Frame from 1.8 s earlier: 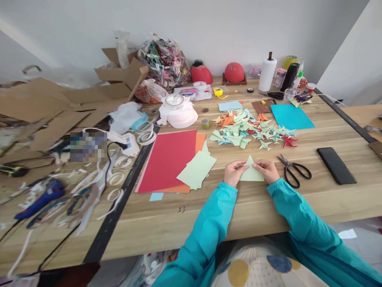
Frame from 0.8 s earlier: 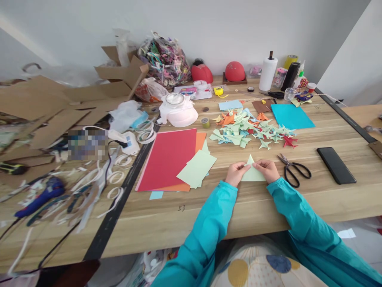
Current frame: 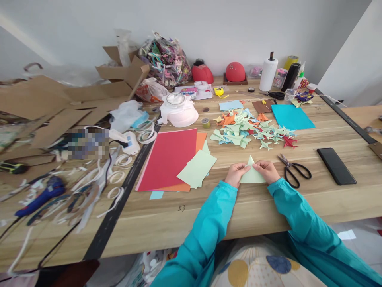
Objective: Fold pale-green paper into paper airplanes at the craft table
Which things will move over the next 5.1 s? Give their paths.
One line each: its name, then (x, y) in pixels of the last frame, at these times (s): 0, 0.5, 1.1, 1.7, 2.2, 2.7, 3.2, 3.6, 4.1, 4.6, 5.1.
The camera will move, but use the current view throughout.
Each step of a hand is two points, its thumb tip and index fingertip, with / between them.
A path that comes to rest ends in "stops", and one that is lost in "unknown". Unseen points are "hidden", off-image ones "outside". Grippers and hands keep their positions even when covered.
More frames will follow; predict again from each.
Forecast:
folded pale-green paper: (252, 173) (253, 176) (255, 175) (255, 178) (254, 181) (253, 181) (255, 175) (255, 176) (254, 180) (252, 174) (252, 170)
left hand: (252, 167)/(251, 169) (252, 169)/(251, 169) (252, 168)/(252, 166) (252, 166)/(251, 168) (249, 163)/(250, 166) (248, 162)/(248, 165) (254, 173)/(252, 167) (250, 167)/(246, 167) (254, 170)/(248, 172) (248, 164)/(245, 168) (250, 167)/(245, 163)
right hand: (253, 165)/(255, 171) (254, 167)/(258, 172) (253, 164)/(251, 171) (249, 173)/(252, 176) (247, 174)/(254, 178) (246, 175)/(253, 178) (252, 167)/(251, 178) (255, 165)/(254, 173) (248, 176)/(249, 179) (247, 175)/(253, 178) (252, 168)/(253, 173)

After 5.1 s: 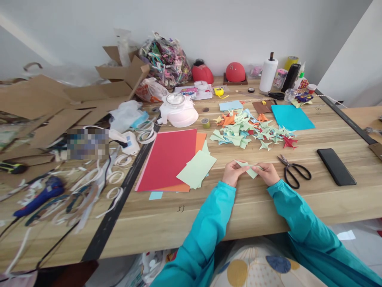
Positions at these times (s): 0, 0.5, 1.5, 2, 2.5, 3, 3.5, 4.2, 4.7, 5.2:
folded pale-green paper: (251, 171) (252, 168) (253, 165) (251, 163) (253, 159) (254, 161) (253, 165) stops
right hand: (252, 168)/(252, 174) (247, 176)/(251, 171) (251, 172)/(253, 154) (250, 179)/(253, 152) (254, 165)/(252, 163) (254, 164)/(254, 163) (254, 165)/(253, 163) (254, 167)/(253, 169) (250, 169)/(250, 168) (255, 165)/(252, 170)

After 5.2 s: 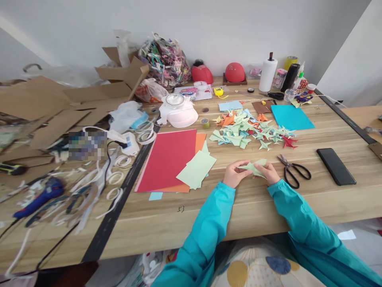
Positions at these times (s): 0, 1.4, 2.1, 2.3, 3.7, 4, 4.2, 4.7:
left hand: (253, 173)/(250, 162) (252, 169)/(251, 170) (251, 169)/(249, 171) (251, 170)/(249, 171) (245, 161)/(247, 169) (241, 158)/(244, 166) (239, 157)/(243, 166) (248, 166)/(246, 164)
right hand: (255, 165)/(252, 170) (250, 173)/(251, 171) (253, 169)/(253, 173) (258, 162)/(254, 172) (252, 166)/(258, 175) (255, 162)/(259, 172) (255, 162)/(261, 172) (252, 169)/(257, 174)

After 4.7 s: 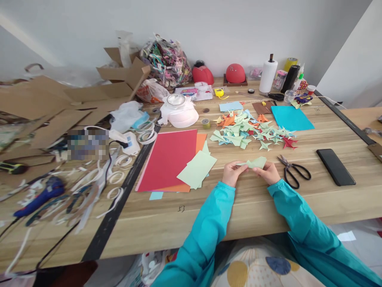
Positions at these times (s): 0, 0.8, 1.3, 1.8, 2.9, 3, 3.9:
folded pale-green paper: (255, 163) (258, 167) (258, 169) (258, 162) (255, 167) (254, 168) (250, 171)
left hand: (249, 166)/(247, 164) (251, 170)/(251, 169) (252, 170)/(251, 173) (251, 169)/(249, 160) (248, 173)/(248, 173) (247, 173)/(248, 173) (247, 171)/(248, 170)
right hand: (252, 169)/(257, 174) (253, 170)/(253, 173) (251, 173)/(252, 174) (257, 161)/(256, 168) (250, 171)/(251, 170) (250, 171)/(251, 171) (252, 169)/(249, 167)

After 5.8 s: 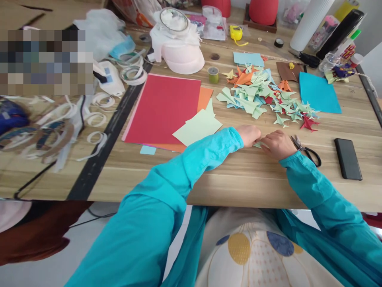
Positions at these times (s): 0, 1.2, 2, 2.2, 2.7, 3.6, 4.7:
left hand: (254, 142)/(255, 144) (252, 142)/(247, 148) (249, 140)/(244, 146) (250, 140)/(246, 145) (250, 155)/(249, 145) (250, 157)/(248, 142) (244, 152)/(247, 143)
right hand: (262, 144)/(263, 145) (261, 146)/(259, 152) (259, 147)/(259, 152) (259, 146)/(257, 148) stops

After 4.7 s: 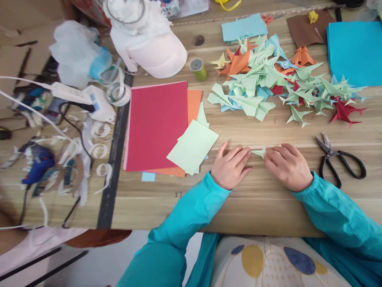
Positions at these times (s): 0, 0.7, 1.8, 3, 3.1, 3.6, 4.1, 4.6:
left hand: (250, 168)/(254, 154) (250, 168)/(253, 155) (262, 176)/(263, 157) (261, 178)/(264, 162) stops

